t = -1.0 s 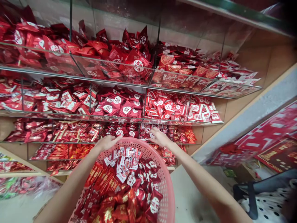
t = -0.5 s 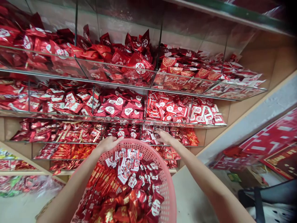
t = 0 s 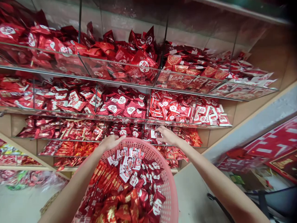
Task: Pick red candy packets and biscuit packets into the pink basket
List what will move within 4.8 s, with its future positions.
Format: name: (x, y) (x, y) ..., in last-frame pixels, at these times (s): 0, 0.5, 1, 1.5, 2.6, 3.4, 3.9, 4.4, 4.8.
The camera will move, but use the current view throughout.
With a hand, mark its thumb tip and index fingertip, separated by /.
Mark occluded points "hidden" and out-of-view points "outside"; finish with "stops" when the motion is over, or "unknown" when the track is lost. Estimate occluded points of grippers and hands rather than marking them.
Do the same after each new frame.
small red and white candy packet: (157, 133) (136, 150) hidden hidden hidden hidden hidden hidden hidden
small red and white candy packet: hidden hidden hidden (159, 132) (129, 144) (125, 146) hidden hidden hidden
small red and white candy packet: hidden hidden hidden hidden hidden hidden hidden (155, 135) (144, 140)
right hand: (156, 140)/(154, 132) (136, 156)/(134, 148) (144, 144)/(142, 138) (161, 143)/(157, 137) (130, 150)/(127, 141) (124, 150)/(123, 142) (151, 134)/(154, 135) (156, 133)/(157, 133) (151, 139)/(152, 143)

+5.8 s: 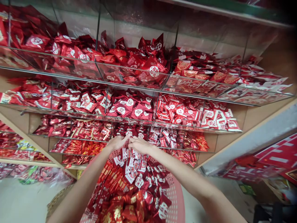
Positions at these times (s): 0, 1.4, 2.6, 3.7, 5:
small red and white candy packet: hidden hidden hidden (165, 134) (127, 153)
right hand: (133, 148)/(131, 151) (156, 138)/(158, 140) (120, 151)/(120, 149) (165, 138)/(162, 138) (124, 156)/(125, 151)

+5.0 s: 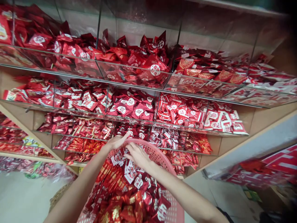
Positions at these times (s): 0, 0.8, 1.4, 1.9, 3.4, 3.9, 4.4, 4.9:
right hand: (123, 156)/(125, 151) (130, 154)/(130, 149) (122, 154)/(123, 154) (123, 159)/(122, 151) (133, 149)/(130, 149) (126, 152)/(127, 148) (121, 160)/(120, 155) (180, 141)/(175, 139)

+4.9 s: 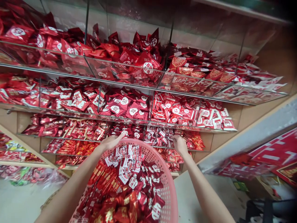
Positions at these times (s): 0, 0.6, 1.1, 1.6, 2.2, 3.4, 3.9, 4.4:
small red and white candy packet: hidden (170, 142) (152, 141) (128, 163) hidden hidden hidden hidden
small red and white candy packet: hidden hidden hidden hidden hidden (171, 136) (140, 159) (126, 164)
left hand: (123, 134)/(121, 138) (123, 134)/(120, 138) (124, 134)/(121, 141) (125, 134)/(120, 145) (124, 134)/(120, 140) (124, 134)/(121, 138) (125, 134)/(121, 143) (124, 134)/(121, 144)
right hand: (175, 139)/(170, 138) (172, 139)/(169, 140) (156, 139)/(153, 140) (132, 165)/(128, 168) (141, 150)/(139, 152) (171, 137)/(171, 138) (143, 155)/(143, 157) (130, 163)/(127, 161)

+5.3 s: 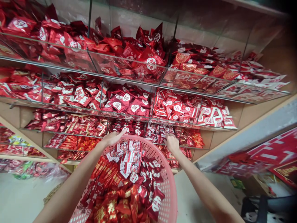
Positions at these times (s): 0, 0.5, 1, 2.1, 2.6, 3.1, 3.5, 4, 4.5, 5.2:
small red and white candy packet: hidden (165, 133) (125, 156) hidden hidden hidden hidden hidden hidden hidden
small red and white candy packet: hidden hidden hidden hidden hidden (157, 132) (143, 141) (136, 162) (135, 162) hidden
right hand: (166, 140)/(166, 137) (165, 132)/(166, 135) (128, 153)/(129, 154) (137, 134)/(138, 141) (156, 129)/(157, 130) (157, 126)/(159, 127) (150, 143)/(152, 144) (138, 157)/(141, 159) (139, 155)/(140, 159) (141, 158)/(140, 164)

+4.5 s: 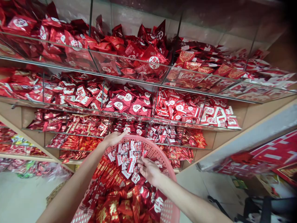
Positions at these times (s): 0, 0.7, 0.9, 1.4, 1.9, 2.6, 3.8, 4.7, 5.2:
small red and white candy packet: hidden hidden hidden hidden hidden (163, 136) (153, 138) (136, 157) (134, 159)
right hand: (141, 156)/(142, 159) (143, 158)/(142, 165) (143, 160)/(141, 167) (155, 141)/(153, 140) (154, 140)/(153, 141) (161, 134)/(161, 134) (161, 138)/(161, 137) (143, 160)/(141, 161) (142, 146)/(141, 147)

